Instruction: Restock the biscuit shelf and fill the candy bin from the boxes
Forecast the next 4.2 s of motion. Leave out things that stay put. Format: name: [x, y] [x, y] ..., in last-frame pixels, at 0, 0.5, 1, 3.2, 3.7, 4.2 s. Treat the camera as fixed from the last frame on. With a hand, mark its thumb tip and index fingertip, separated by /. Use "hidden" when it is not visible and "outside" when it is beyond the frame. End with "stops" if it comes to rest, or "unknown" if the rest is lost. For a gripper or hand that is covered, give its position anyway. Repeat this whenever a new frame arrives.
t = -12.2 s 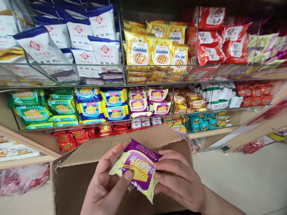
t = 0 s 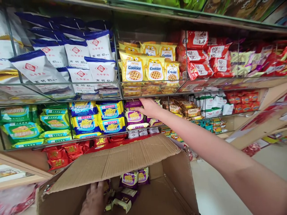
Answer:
purple and cream soda biscuit packet: hidden hidden [141, 195] [152, 106] [155, 107] [155, 107]
purple and cream soda biscuit packet: hidden hidden hidden hidden [131, 184] [153, 174]
right hand: [135, 108]/[137, 102] [146, 115]/[145, 103] [143, 175]/[144, 180] [137, 101]/[138, 101] [152, 124]/[148, 119] [158, 152]/[150, 149]

